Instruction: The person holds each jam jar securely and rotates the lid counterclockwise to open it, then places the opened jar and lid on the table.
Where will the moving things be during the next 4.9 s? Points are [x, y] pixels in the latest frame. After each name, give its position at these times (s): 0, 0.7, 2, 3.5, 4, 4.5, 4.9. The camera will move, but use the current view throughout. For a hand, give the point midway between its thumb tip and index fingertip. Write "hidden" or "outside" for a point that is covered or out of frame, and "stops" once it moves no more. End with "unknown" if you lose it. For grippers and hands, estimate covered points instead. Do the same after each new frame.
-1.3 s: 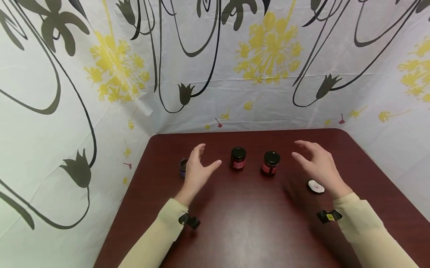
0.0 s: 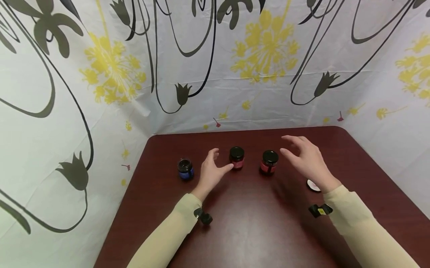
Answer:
small jam jar with pink label: [236, 160] [236, 160] [236, 160] [234, 159] [230, 160] [228, 163] [227, 163]
left hand: [229, 156] [233, 158] [241, 157] [241, 159] [238, 160] [235, 163] [233, 164]
right hand: [286, 144] [276, 146] [268, 150] [266, 152] [264, 152] [261, 154] [260, 154]

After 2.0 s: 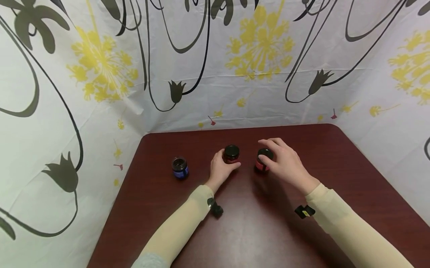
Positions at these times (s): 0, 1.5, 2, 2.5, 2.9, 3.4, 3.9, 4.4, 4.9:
small jam jar with pink label: [231, 158] [229, 158] [225, 159] [223, 162] [222, 162] [221, 164] [222, 167] [223, 169] [224, 171]
black jar lid with white inside: [232, 150] [230, 151] [227, 152] [225, 154] [224, 154] [224, 156] [225, 160] [226, 162] [227, 164]
left hand: [236, 156] [236, 157] [233, 159] [230, 162] [228, 163] [227, 165] [228, 169] [228, 171] [230, 174]
right hand: [263, 149] [261, 151] [259, 151] [256, 152] [255, 153] [253, 154] [250, 156] [247, 157] [244, 159]

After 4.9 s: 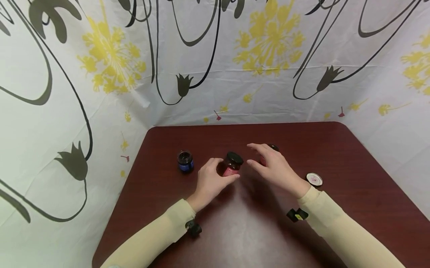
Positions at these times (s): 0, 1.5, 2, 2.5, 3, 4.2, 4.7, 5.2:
small jam jar with pink label: [231, 166] [236, 174] [238, 175] [239, 178] stops
black jar lid with white inside: [234, 159] [243, 167] [244, 168] [246, 170] [247, 171] stops
left hand: [236, 169] [243, 178] [244, 180] [246, 181] [247, 183] stops
right hand: [251, 154] [245, 162] [245, 164] [247, 166] [247, 168] [245, 170] stops

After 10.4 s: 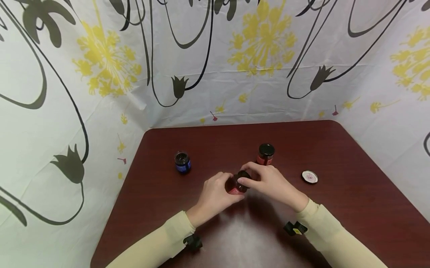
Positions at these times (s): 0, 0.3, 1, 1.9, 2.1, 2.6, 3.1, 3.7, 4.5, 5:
small jam jar with pink label: [236, 185] [236, 186] [235, 186] [234, 186] [233, 186] [231, 184] [228, 182] [224, 180] [217, 178] [215, 175]
black jar lid with white inside: [243, 179] [244, 179] [243, 179] [243, 180] [243, 179] [247, 181] [250, 186] [254, 189] [258, 193] [263, 195]
left hand: [243, 188] [243, 188] [242, 188] [241, 188] [241, 188] [238, 187] [235, 184] [230, 182] [223, 178] [222, 177]
right hand: [244, 177] [244, 178] [243, 179] [244, 179] [245, 178] [247, 181] [250, 187] [255, 190] [261, 193] [267, 196]

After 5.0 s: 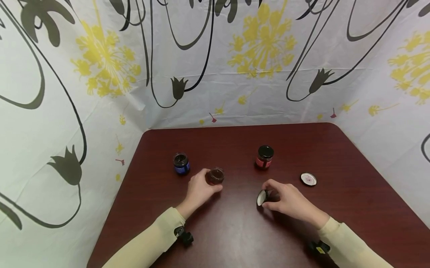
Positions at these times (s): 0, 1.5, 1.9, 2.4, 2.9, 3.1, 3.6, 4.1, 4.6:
small jam jar with pink label: [214, 177] [205, 170] [202, 169] stops
black jar lid with white inside: [262, 197] [279, 198] [289, 196] [298, 192] [310, 188] [312, 188] [320, 188] [326, 189] [329, 191]
left hand: [221, 179] [211, 172] [209, 171] stops
right hand: [266, 198] [285, 200] [295, 198] [304, 193] [316, 190] [318, 190] [326, 189] [332, 191] [334, 192]

